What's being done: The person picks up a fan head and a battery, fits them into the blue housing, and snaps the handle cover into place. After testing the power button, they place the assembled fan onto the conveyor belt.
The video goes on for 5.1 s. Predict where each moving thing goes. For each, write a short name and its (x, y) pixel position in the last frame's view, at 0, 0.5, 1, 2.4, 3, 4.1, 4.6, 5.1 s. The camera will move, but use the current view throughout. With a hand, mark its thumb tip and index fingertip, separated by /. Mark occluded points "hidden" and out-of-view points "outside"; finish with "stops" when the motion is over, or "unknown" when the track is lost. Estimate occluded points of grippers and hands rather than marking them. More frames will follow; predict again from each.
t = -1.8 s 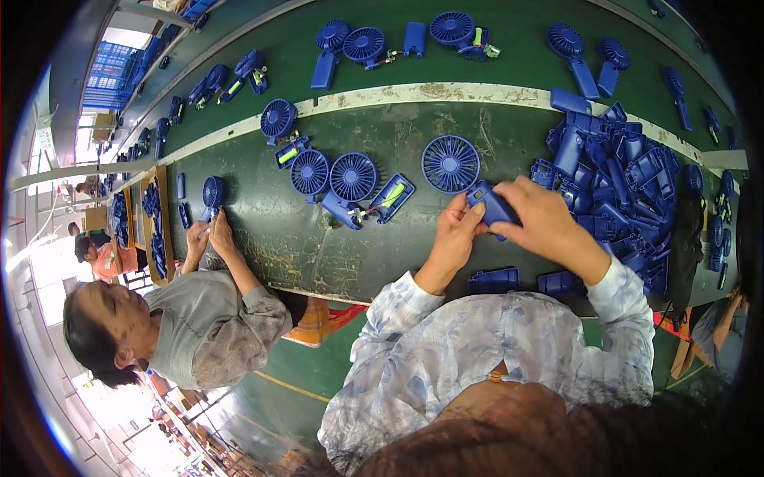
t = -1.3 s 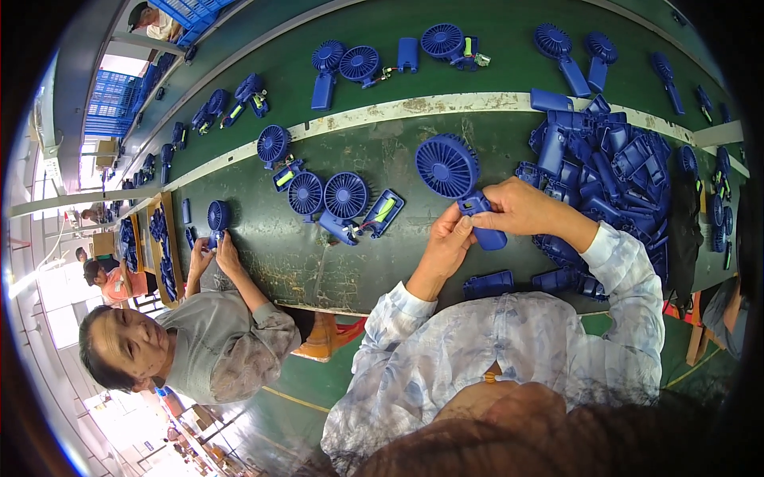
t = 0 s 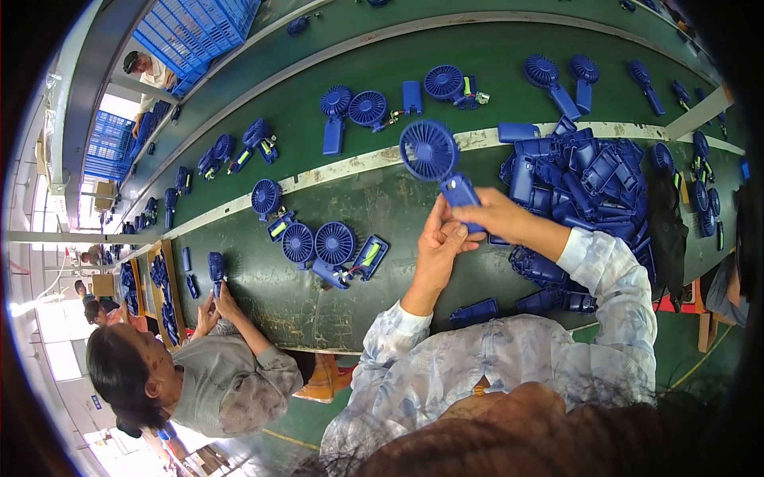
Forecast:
blue handheld fan: (442, 171) (494, 61) (543, 98) stops
blue handheld fan: (452, 86) (452, 86) (464, 80) (427, 270) (448, 240) (422, 240) (418, 241) (425, 241)
left hand: (463, 228)/(448, 195) (474, 239)/(472, 223) (475, 241)/(474, 228) (439, 246)/(456, 230) (455, 262)/(459, 247) (428, 244)/(440, 247) (430, 239)/(446, 237) (440, 238)/(450, 240)
right hand: (456, 208)/(448, 205) (515, 88)/(530, 76) (474, 89)/(467, 55) (450, 257)/(422, 214) (464, 226)/(442, 186) (470, 230)/(456, 214) (461, 242)/(451, 232) (461, 240)/(452, 234)

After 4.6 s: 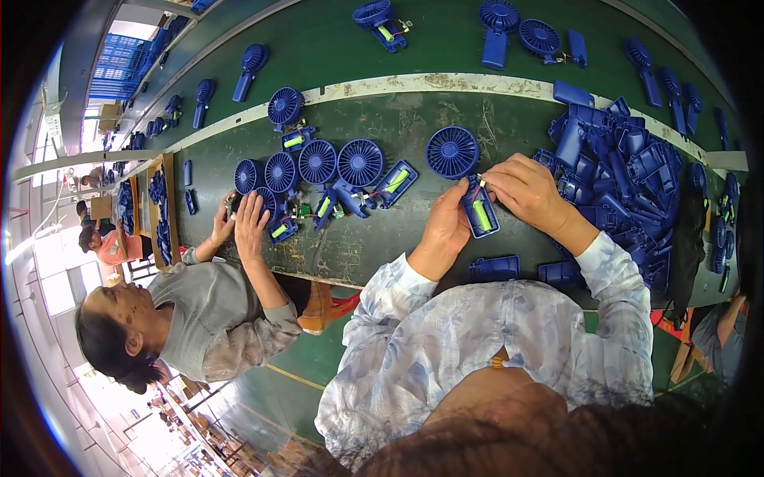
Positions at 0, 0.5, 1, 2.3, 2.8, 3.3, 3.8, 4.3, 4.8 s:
left hand: (462, 178)/(478, 180) (472, 180)/(482, 184) (471, 186)/(480, 189) (468, 184)/(480, 190) (470, 184)/(482, 191) (469, 186)/(480, 192) (470, 187)/(480, 193) (484, 193)/(490, 194) (481, 190)/(488, 193)
right hand: (497, 188)/(491, 175) (498, 186)/(491, 177) (493, 193)/(486, 185) (502, 199)/(486, 189) (502, 198)/(488, 190) (498, 205)/(491, 199) (498, 207)/(491, 202) (502, 202)/(501, 197) (500, 198)/(497, 194)

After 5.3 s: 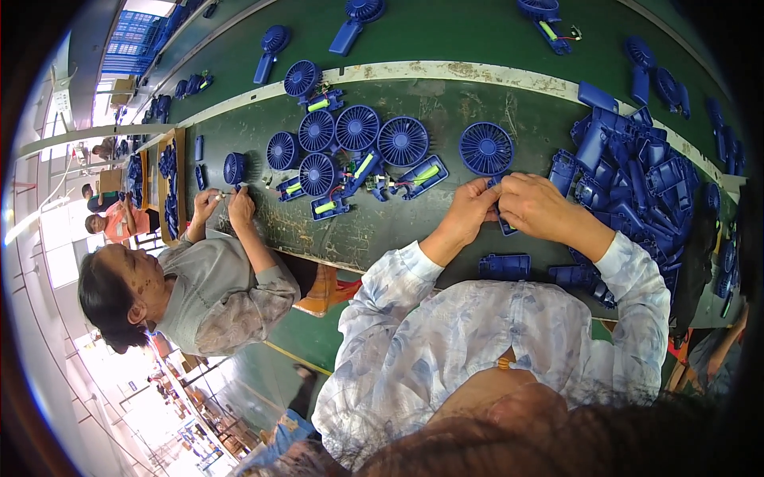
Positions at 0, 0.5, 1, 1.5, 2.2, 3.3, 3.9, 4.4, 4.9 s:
blue handheld fan: (493, 169) (492, 169) (493, 163) (485, 172) (494, 158) (489, 157) (486, 157) (486, 157) (509, 168)
blue plastic handle cover: (561, 171) (561, 171) (572, 162) (540, 169) (556, 155) (513, 185) (509, 181) (507, 182) (521, 210)
left hand: (499, 184)/(505, 189) (496, 183)/(502, 185) (496, 176)/(503, 175) (502, 175)/(507, 173) (499, 169)/(506, 169) (499, 191)/(505, 166) (511, 182)/(512, 172) (506, 182)/(509, 175) (506, 206)/(509, 193)
right hand: (507, 216)/(508, 208) (509, 222)/(509, 217) (561, 197)/(542, 182) (557, 167)/(544, 135) (571, 180)/(554, 155) (529, 213)/(528, 180) (525, 213)/(521, 183) (523, 208)/(524, 181) (515, 214)/(527, 206)

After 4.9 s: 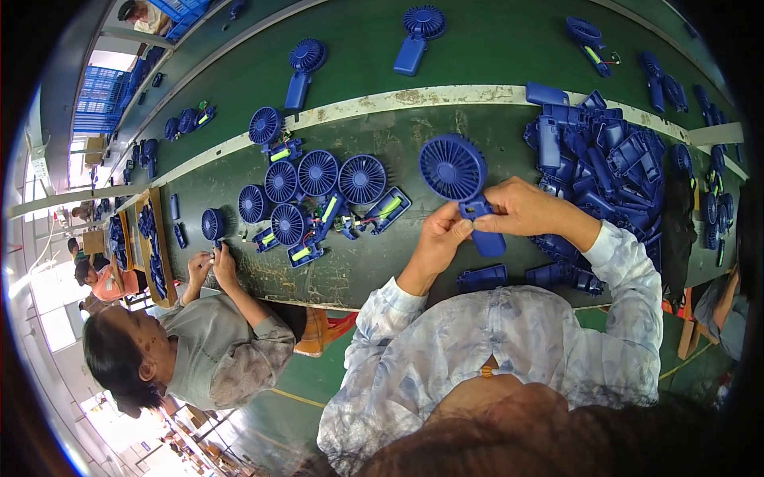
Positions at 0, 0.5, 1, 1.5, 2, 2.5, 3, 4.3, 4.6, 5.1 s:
blue handheld fan: (463, 188) (489, 180) (505, 145) (541, 7) (539, 22) (601, 51) stops
blue handheld fan: (374, 192) (374, 192) (374, 192) (374, 192) (374, 192) (374, 192) (380, 188) (478, 208) (481, 202) (453, 193)
blue plastic handle cover: (482, 227) (494, 220) (516, 189) (551, 30) (542, 38) (608, 73) stops
left hand: (472, 223)/(473, 208) (488, 228)/(473, 186) (485, 199)/(481, 168) (488, 198)/(484, 174) (495, 201)/(496, 187) (499, 199)/(500, 185) (493, 213)/(494, 197) (471, 218)/(478, 209) (475, 224)/(477, 218) (452, 204)/(463, 208)
right hand: (480, 229)/(493, 218) (484, 215)/(489, 210) (483, 181)/(471, 181) (519, 42)/(528, 43) (532, 53)/(550, 43) (413, 157)/(405, 142) (385, 180)/(383, 142) (488, 204)/(467, 161) (489, 187)/(472, 152) (481, 156)/(473, 139)

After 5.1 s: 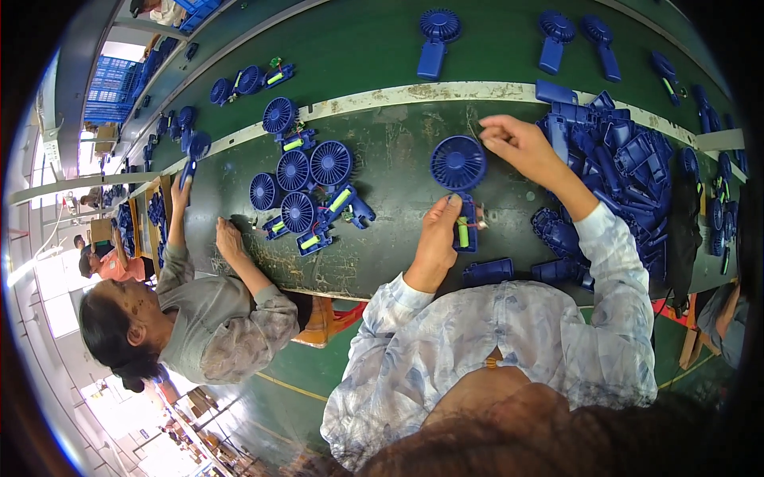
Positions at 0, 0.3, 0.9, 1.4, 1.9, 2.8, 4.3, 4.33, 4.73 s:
right hand: (488, 151)/(481, 134) (487, 202)/(480, 186) (482, 206)/(478, 198) (487, 203)/(480, 196) (494, 205)/(485, 196) (493, 221)/(487, 214) (544, 150)/(565, 136) (544, 153)/(565, 138) (558, 164)/(566, 129)

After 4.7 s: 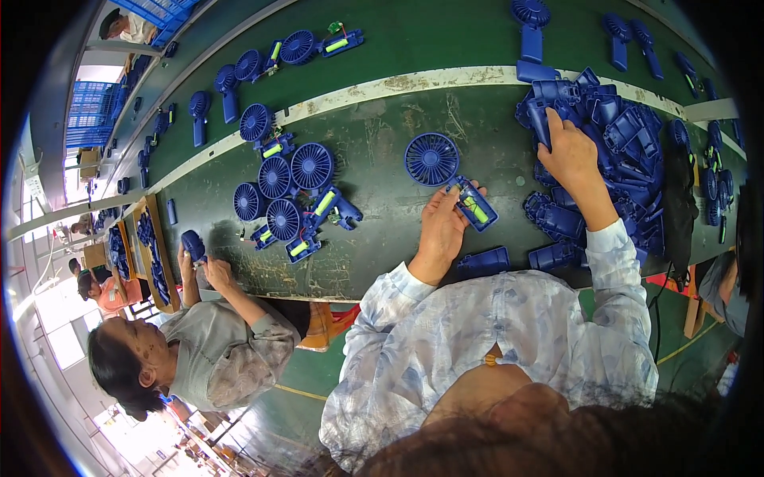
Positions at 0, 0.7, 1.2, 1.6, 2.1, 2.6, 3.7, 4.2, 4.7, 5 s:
blue handheld fan: (446, 178) (446, 175) (446, 174) (446, 177) (452, 181) (467, 170) outside (550, 11) stops
blue handheld fan: (314, 45) (314, 45) (314, 45) (314, 45) (314, 45) (314, 45) (314, 45) (314, 45) outside outside
blue plastic handle cover: (538, 123) (473, 200) (471, 198) (471, 199) (474, 214) (482, 207) (540, 11) (562, 32) stops
left hand: (453, 187)/(463, 183) (465, 206)/(472, 181) (470, 194)/(473, 182) (468, 194)/(473, 186) (461, 210)/(467, 185) (484, 216)/(473, 179) (477, 180)/(473, 157) (482, 187)/(480, 168) (479, 181)/(477, 162) (452, 144)/(406, 118)
right hand: (546, 146)/(551, 109) (491, 226)/(480, 188) (491, 225)/(481, 190) (490, 226)/(480, 192) (476, 221)/(495, 212) (476, 204)/(486, 191) (534, 24)/(548, 7) (415, 8)/outside (426, 18)/outside (443, 6)/outside

